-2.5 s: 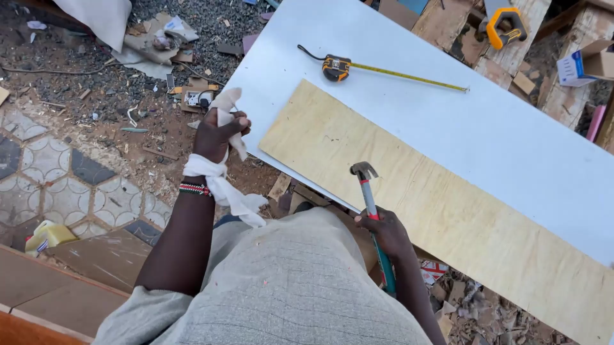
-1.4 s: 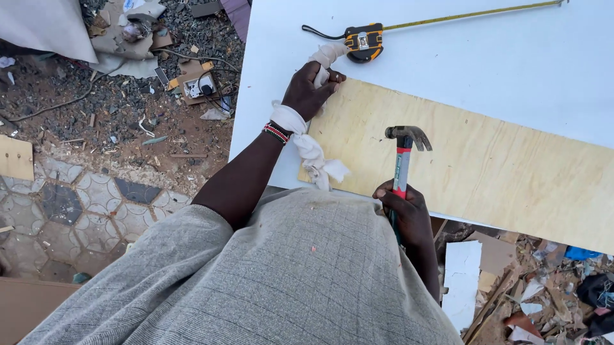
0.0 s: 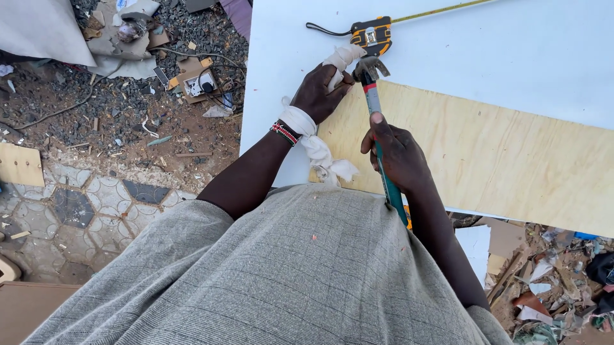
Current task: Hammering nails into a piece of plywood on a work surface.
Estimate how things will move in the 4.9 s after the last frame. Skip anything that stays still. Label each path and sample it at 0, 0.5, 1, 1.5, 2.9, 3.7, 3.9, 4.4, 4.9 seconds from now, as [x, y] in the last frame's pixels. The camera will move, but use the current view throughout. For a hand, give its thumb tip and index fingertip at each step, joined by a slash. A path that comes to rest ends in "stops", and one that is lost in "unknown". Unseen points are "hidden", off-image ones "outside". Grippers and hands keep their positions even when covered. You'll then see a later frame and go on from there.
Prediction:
claw hammer with green, red and grey handle: [377, 125] [385, 111] [373, 129] [410, 138] [353, 173] [207, 139] [213, 136] [219, 140] [220, 138]
long light plywood board: [475, 153] [475, 153] [475, 153] [475, 153] [398, 179] [327, 153] [323, 153] [322, 150] [327, 153]
metal nail: hidden hidden [347, 80] [237, 99] stops
left hand: [346, 85]/[347, 81] [347, 86]/[347, 82] [347, 88]/[341, 85] [343, 100]/[331, 89] [235, 113]/[216, 82] [224, 99]/[223, 89] [222, 95]/[223, 84] [218, 94]/[224, 83] [221, 100]/[229, 88]
right hand: [375, 112]/[366, 155] [390, 117]/[366, 145] [376, 124]/[361, 158] [395, 135]/[389, 158] [349, 165]/[344, 188] [230, 141]/[231, 169] [235, 138]/[238, 166] [241, 140]/[240, 169] [245, 140]/[239, 169]

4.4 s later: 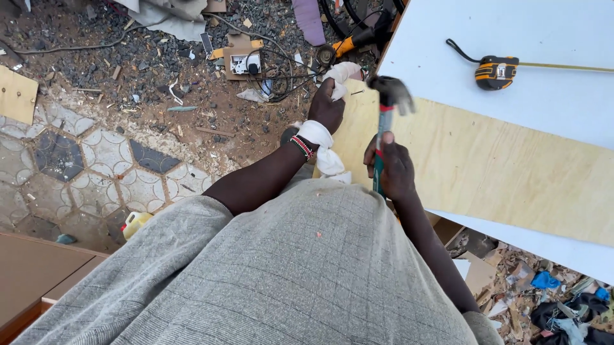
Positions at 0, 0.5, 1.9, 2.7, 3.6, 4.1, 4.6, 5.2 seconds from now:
claw hammer with green, red and grey handle: [384, 132] [397, 139] [410, 174] [404, 170] [404, 170] [404, 170] [404, 170] [423, 181]
long light plywood board: [480, 165] [474, 168] [478, 171] [481, 166] [472, 163] [475, 169] [485, 171] [496, 171]
metal nail: [357, 92] [357, 92] [357, 92] [365, 82] [361, 80] [418, 99] [446, 175] hidden
left hand: [344, 85]/[348, 76] [338, 91]/[346, 81] [353, 81]/[353, 75] [369, 75]/[362, 65] [365, 78]/[354, 72] [362, 79]/[353, 72] [350, 94]/[347, 76] [352, 86]/[337, 77]
right hand: [390, 137]/[365, 162] [406, 138]/[372, 162] [404, 150]/[411, 175] [356, 80]/[360, 97] [359, 83]/[362, 101] [407, 87]/[391, 109] [457, 177]/[448, 162] [401, 160]/[415, 169]

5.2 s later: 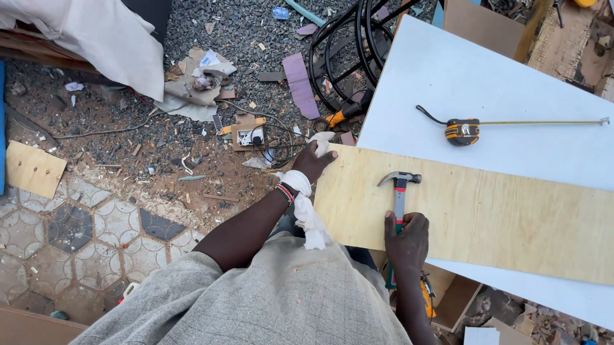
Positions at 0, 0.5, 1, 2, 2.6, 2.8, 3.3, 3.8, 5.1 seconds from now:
claw hammer with green, red and grey handle: [397, 222] [500, 253] [544, 243] [516, 252] [516, 252] [516, 252] [516, 252] [514, 264] [521, 253]
long light plywood board: [475, 216] [502, 222] [504, 210] [524, 232] stops
metal nail: hidden hidden hidden hidden [442, 207] [448, 205] [488, 192] [450, 160] [464, 165]
left hand: [340, 150]/[327, 144] [325, 162]/[309, 160] [324, 127]/[317, 123] [464, 183]/[455, 172] [459, 205]/[444, 189] [457, 207]/[447, 188] [482, 198]/[472, 185] [447, 164]/[438, 158] [456, 169]/[449, 163]
right hand: [390, 212]/[406, 220] [465, 228]/[475, 236] [508, 218]/[520, 226] [474, 202]/[466, 190] [440, 208]/[426, 206] [441, 214]/[430, 213] [468, 207]/[455, 208] [512, 225]/[503, 222] [514, 247]/[517, 247]

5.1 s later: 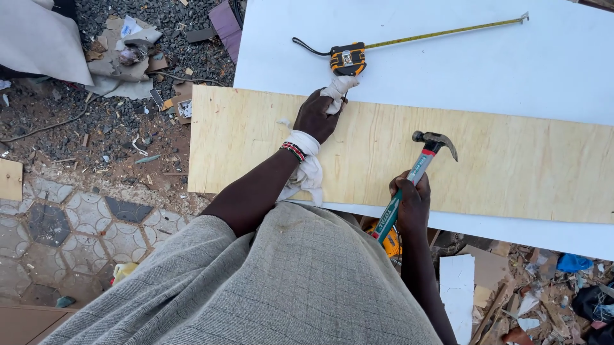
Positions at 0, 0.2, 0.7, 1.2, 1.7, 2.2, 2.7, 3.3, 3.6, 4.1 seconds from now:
claw hammer with green, red and grey handle: [408, 184] [395, 161] [373, 150] [373, 149] [370, 147] [368, 154] [380, 153] [385, 183] [395, 202] [356, 196]
long light plywood board: [403, 156] [403, 156] [403, 156] [403, 156] [403, 156] [403, 156] [403, 156] [403, 156] [403, 156] [373, 168]
left hand: [347, 104]/[341, 99] [350, 99]/[347, 95] [341, 103]/[342, 100] [338, 110]/[341, 104] [338, 110]/[340, 104] [340, 108]/[339, 106] [343, 110]/[340, 109] [346, 113]/[338, 99] [337, 114]/[328, 101] [291, 121]/[280, 110]
right hand: [398, 179]/[401, 178] [383, 157]/[381, 162] [362, 141]/[363, 147] [362, 136]/[365, 140] [360, 137]/[365, 131] [356, 145]/[362, 147] [367, 142]/[374, 141] [377, 173]/[373, 181] [389, 191]/[384, 196] [346, 191]/[343, 195]

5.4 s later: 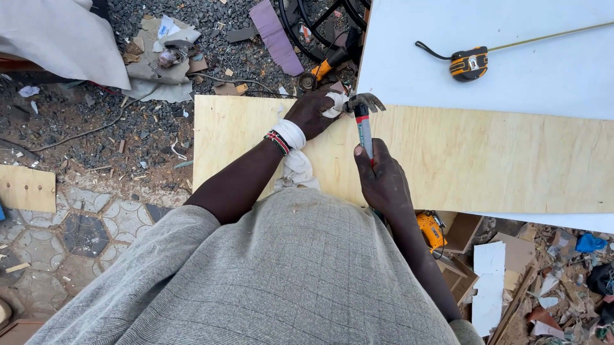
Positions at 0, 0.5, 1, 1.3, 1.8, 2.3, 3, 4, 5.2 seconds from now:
claw hammer with green, red and grey handle: [367, 151] [378, 153] [371, 158] [371, 160] [375, 161] [374, 162] [470, 154] [459, 153] [459, 153]
metal nail: [354, 109] [354, 109] [354, 109] [354, 109] [354, 109] [354, 109] [354, 109] [355, 108] [361, 121]
left hand: [347, 113]/[343, 108] [353, 115]/[346, 113] [343, 113]/[338, 114] [344, 111]/[339, 112] [331, 111]/[339, 108] [327, 109]/[340, 103] [341, 112]/[343, 102] [339, 110]/[343, 102] [332, 109]/[330, 95]
right hand: [359, 148]/[361, 155] [368, 146]/[372, 150] [360, 148]/[369, 154] [361, 150]/[369, 157] [364, 151]/[371, 157] [363, 150]/[372, 158] [464, 146]/[477, 152] [351, 98]/[361, 111] [348, 129]/[356, 146]

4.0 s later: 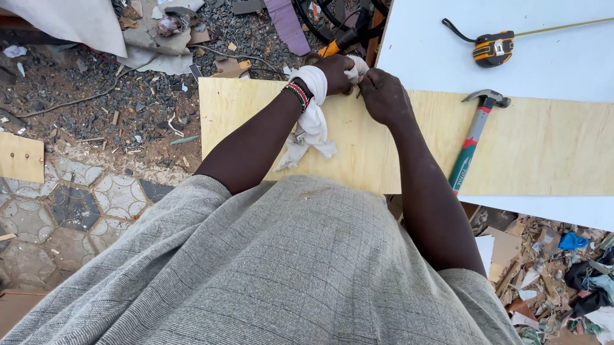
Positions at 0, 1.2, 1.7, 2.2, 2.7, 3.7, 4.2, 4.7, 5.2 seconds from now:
long light plywood board: [422, 142] [414, 143] [410, 144] [409, 145] [416, 142] [409, 139] [410, 140] [421, 136] [432, 137]
metal nail: [359, 93] [358, 104] [359, 93] [360, 91] [358, 102] hidden hidden [385, 127] [387, 127]
left hand: [346, 91]/[351, 82] [340, 89]/[339, 74] [338, 85]/[343, 77] [341, 85]/[344, 76] [332, 77]/[332, 72] [334, 72]/[341, 77] [337, 73]/[349, 77] [353, 92]/[354, 79] [353, 88]/[353, 77]
right hand: [363, 77]/[372, 92] [357, 110]/[363, 129] [367, 75]/[367, 99] [365, 73]/[365, 97] [364, 111]/[370, 124] [350, 106]/[352, 108] [350, 99]/[355, 107] [400, 125]/[400, 140] [400, 125]/[397, 143]

